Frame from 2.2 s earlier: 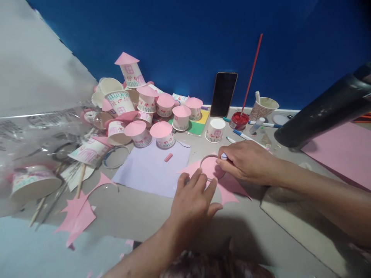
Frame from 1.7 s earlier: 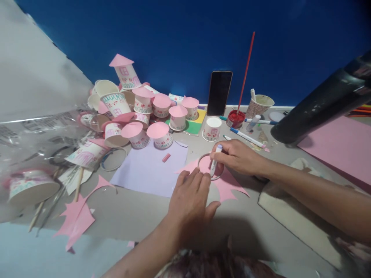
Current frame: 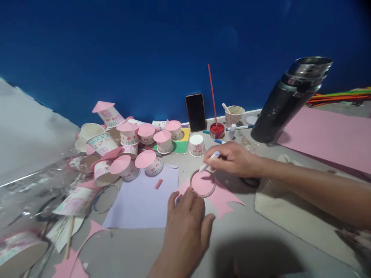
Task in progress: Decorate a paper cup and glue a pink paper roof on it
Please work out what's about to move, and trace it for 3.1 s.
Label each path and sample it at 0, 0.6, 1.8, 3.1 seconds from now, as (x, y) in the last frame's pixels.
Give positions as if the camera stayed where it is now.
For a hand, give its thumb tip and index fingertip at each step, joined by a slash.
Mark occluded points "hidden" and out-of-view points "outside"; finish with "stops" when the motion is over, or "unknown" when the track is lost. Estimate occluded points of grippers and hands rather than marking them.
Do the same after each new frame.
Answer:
white marker with lavender end: (209, 161) (240, 153) (233, 147) (237, 155)
left hand: (207, 212)/(205, 204) (199, 192)/(190, 167) (203, 196)/(198, 168) (203, 197)/(195, 169)
right hand: (207, 162)/(205, 166) (241, 158)/(232, 156) (241, 153)/(235, 154) (232, 209)/(232, 208)

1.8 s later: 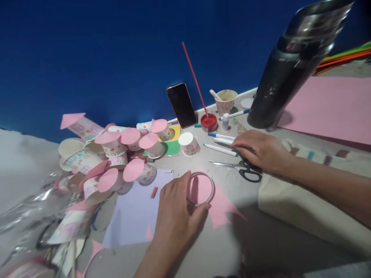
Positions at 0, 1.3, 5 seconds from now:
white marker with lavender end: (227, 141) (234, 150) (234, 150)
pink paper sheet with scalloped cutouts: (213, 202) (211, 194) (211, 194)
right hand: (237, 147)/(231, 148) (234, 211)/(233, 210) (238, 211)/(229, 215)

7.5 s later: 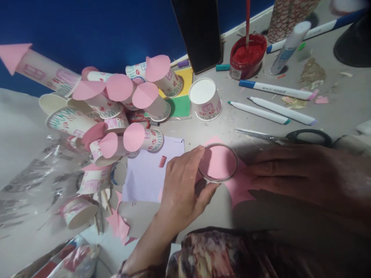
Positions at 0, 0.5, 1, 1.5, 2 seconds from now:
thin tape roll ring: (219, 162) (200, 160) (196, 164) (215, 185) (211, 188)
pink paper sheet with scalloped cutouts: (232, 173) (231, 174) (231, 174) (242, 189) (239, 188)
left hand: (216, 183)/(205, 151) (202, 181)/(180, 148) (195, 188)/(169, 150) (214, 214)/(181, 166) (215, 207)/(188, 174)

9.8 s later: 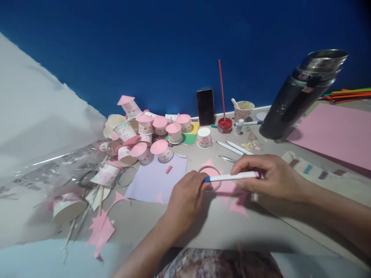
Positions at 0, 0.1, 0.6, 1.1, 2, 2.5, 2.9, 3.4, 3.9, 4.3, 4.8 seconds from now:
white marker with pink end: (233, 177) (240, 176) (255, 153) (243, 154) (216, 173) (212, 172) (222, 171) (214, 160) (210, 171) (214, 173) (218, 162)
blue marker cap: (207, 179) (211, 182) (169, 175) (171, 170) (170, 172) stops
pink paper sheet with scalloped cutouts: (221, 188) (221, 188) (221, 188) (221, 188) (216, 186) (213, 184) (214, 184) (215, 184) (213, 184) (214, 184) (215, 182)
left hand: (209, 182)/(211, 185) (212, 184)/(213, 190) (175, 179)/(171, 198) (177, 180)/(178, 171) (221, 210)/(216, 192) (219, 207)/(217, 192) (220, 209)/(217, 192) (221, 214)/(217, 193) (218, 213)/(216, 191) stops
right hand: (233, 180)/(233, 178) (229, 180)/(227, 182) (242, 149)/(240, 160) (236, 154)/(233, 155) (211, 176)/(210, 175) (208, 176)/(206, 176) (216, 171)/(220, 176) (210, 160)/(211, 165) (205, 171)/(203, 175) (210, 175)/(210, 178) (216, 162)/(217, 168)

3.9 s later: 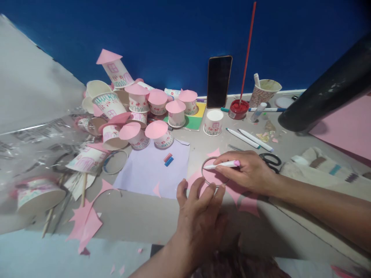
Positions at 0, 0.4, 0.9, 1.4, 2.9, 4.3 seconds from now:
white marker with pink end: (222, 165) (226, 167) (233, 155) (280, 145) (254, 147) (254, 173)
blue marker cap: (169, 161) (169, 161) (169, 161) (169, 161) (171, 157) (232, 171)
thin tape roll ring: (216, 171) (215, 171) (216, 171) (219, 173) (143, 167) (143, 167)
pink paper sheet with scalloped cutouts: (224, 181) (226, 181) (229, 179) (243, 182) stops
left hand: (225, 212)/(225, 188) (223, 214)/(226, 189) (224, 213)/(226, 190) (223, 186)/(219, 157) (168, 159)/(170, 152) (227, 172)/(232, 174)
right hand: (217, 165)/(213, 169) (222, 169)/(220, 173) (231, 154)/(231, 161) (273, 144)/(262, 143) (259, 151)/(250, 147) (251, 172)/(241, 176)

